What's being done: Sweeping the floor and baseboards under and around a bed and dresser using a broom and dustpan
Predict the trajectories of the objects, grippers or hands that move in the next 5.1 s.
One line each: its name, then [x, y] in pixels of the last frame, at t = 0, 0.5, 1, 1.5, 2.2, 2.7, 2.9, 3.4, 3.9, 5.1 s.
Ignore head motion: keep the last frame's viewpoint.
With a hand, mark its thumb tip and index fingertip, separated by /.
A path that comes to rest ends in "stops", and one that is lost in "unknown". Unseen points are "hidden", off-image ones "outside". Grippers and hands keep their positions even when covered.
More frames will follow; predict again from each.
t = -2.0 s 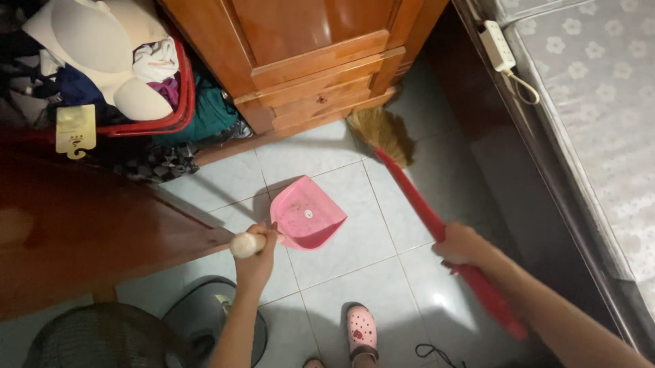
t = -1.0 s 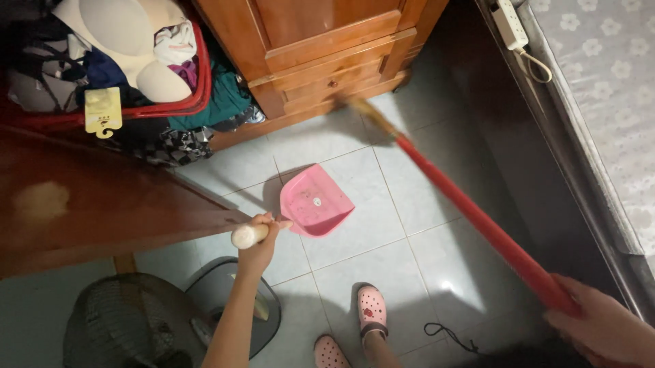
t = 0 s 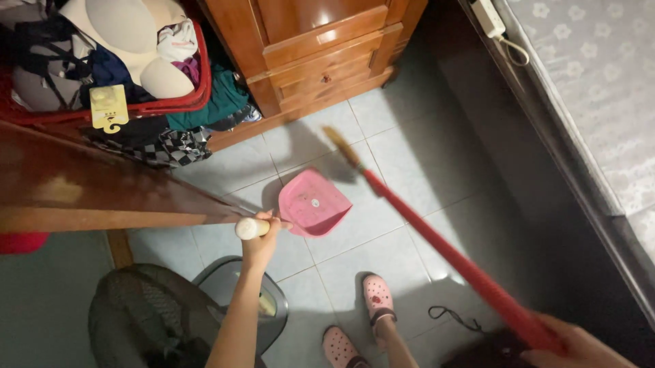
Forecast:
red-handled straw broom: [414, 221] [448, 210] [378, 273] [390, 207] [371, 263] [389, 222] [373, 257] [375, 236] [351, 263] [373, 301]
pink long-handled dustpan: [312, 205] [309, 231] [307, 239] [296, 244] [294, 248] [292, 257] [294, 256] [295, 272] [293, 285] [303, 299]
left hand: [278, 218]/[273, 223] [274, 256]/[273, 261] [285, 262]/[283, 267] [268, 274]/[268, 278] [271, 280]/[272, 282] [276, 290]/[275, 299] [276, 294]/[276, 302] [290, 316]/[290, 320] [294, 333]/[295, 338] [308, 345]/[309, 351]
right hand: [523, 354]/[512, 322] [471, 273]/[471, 275] outside [446, 295]/[445, 286] outside/[475, 338] [436, 296]/[435, 278] [428, 324]/[425, 315] [482, 330]/[472, 306] [409, 308]/[398, 286] [488, 351]/[473, 343]

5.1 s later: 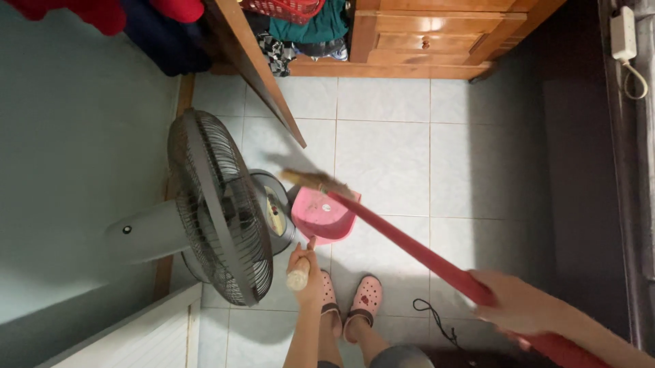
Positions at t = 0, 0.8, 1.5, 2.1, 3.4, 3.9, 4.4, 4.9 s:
red-handled straw broom: [389, 231] [391, 237] [478, 226] [348, 280] [375, 286] [461, 254] [520, 252] [517, 241]
pink long-handled dustpan: [323, 214] [317, 227] [359, 163] [451, 97] [458, 86] [437, 105] [410, 129] [393, 169]
left hand: [311, 252]/[310, 256] [322, 269]/[320, 278] [339, 226]/[337, 235] [327, 217]/[324, 230] [320, 210]/[317, 213] [336, 196]/[333, 202] [340, 188]/[338, 192] [344, 182]/[339, 187]
right hand: [477, 308]/[465, 299] [464, 302]/[457, 290] [538, 324]/[519, 318] [405, 363]/[392, 342] outside/[429, 330] [509, 343]/[505, 300] outside [505, 311]/[505, 313]

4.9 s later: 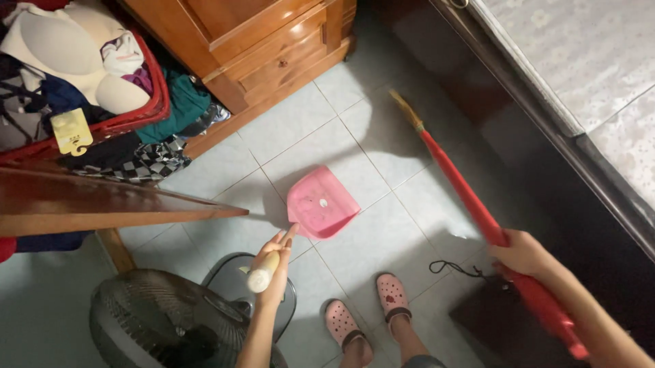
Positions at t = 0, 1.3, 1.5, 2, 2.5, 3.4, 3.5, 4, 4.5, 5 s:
red-handled straw broom: [461, 186] [438, 203] [424, 230] [383, 245] [389, 250] [396, 269] [376, 276] [445, 266] [485, 320] [419, 349]
pink long-handled dustpan: [320, 205] [310, 214] [309, 214] [307, 218] [304, 223] [311, 236] [311, 236] [333, 259] [373, 310] [369, 314]
left hand: [288, 246]/[286, 254] [282, 240]/[278, 245] [280, 240]/[277, 246] [284, 241]/[276, 249] [269, 254]/[268, 258] [270, 268]/[268, 273] [271, 270]/[270, 275] [298, 293]/[295, 300] [339, 341]/[339, 347] [335, 346]/[335, 350]
right hand: [491, 252]/[492, 252] [478, 294]/[485, 286] [450, 293]/[451, 286] outside/[480, 333] [438, 334]/[434, 320] [433, 360]/[432, 334] outside/[417, 346] outside/[511, 363] outside outside

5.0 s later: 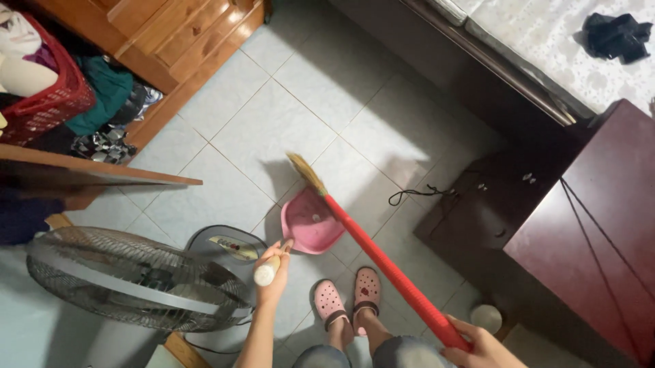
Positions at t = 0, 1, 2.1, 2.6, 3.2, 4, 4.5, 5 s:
red-handled straw broom: [364, 241] [356, 251] [429, 205] [452, 188] [436, 158] [444, 130] [400, 107] [396, 107]
pink long-handled dustpan: [312, 222] [295, 237] [311, 200] [329, 151] [337, 141] [264, 114] [243, 122] [242, 122]
left hand: [285, 256]/[286, 259] [273, 269]/[272, 279] [283, 223]/[280, 228] [305, 173]/[303, 175] [310, 166]/[307, 171] [232, 150]/[230, 152] [209, 149]/[208, 150] [217, 153]/[203, 160]
right hand: [444, 351]/[444, 320] outside/[423, 341] [446, 292]/[441, 281] [468, 240]/[470, 242] [531, 249]/[514, 227] [492, 179]/[486, 187] [460, 156]/[452, 166] [452, 150]/[444, 160]

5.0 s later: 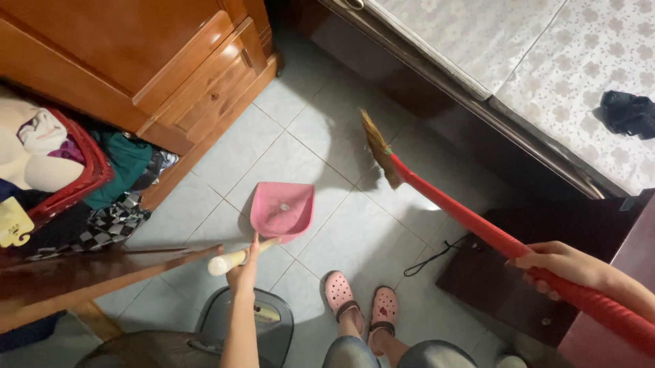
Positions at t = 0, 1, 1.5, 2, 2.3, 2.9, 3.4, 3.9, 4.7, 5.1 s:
red-handled straw broom: [446, 204] [622, 254] outside outside outside outside outside outside outside outside
pink long-handled dustpan: [281, 211] [357, 255] [357, 255] hidden hidden hidden hidden hidden hidden hidden
left hand: [258, 245]/[241, 248] [458, 203]/[444, 200] [571, 164]/[548, 159] outside outside outside outside outside outside outside
right hand: [515, 261]/[503, 266] outside outside outside outside outside outside outside outside outside

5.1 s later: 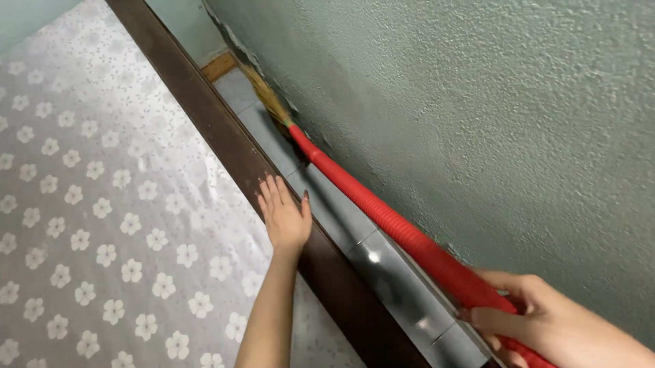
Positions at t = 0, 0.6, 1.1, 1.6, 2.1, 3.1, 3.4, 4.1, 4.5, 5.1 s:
red-handled straw broom: [356, 192] [313, 173] [314, 194] [291, 161] [253, 106] [245, 107] [244, 117] [268, 144] [238, 111] [262, 133]
left hand: [305, 197]/[277, 177] [288, 181]/[268, 156] [284, 182]/[264, 155] [273, 166]/[249, 148] [276, 166]/[254, 145] [275, 170]/[252, 148] [274, 169]/[253, 148] [271, 170]/[250, 149] stops
right hand: [462, 316]/[439, 310] [358, 225]/[357, 227] [363, 254]/[364, 265] [347, 244]/[336, 233] [275, 133]/[278, 135] [278, 153]/[274, 146] [264, 145]/[265, 147] [307, 194]/[301, 185] [263, 146]/[263, 146] [290, 169]/[294, 173]

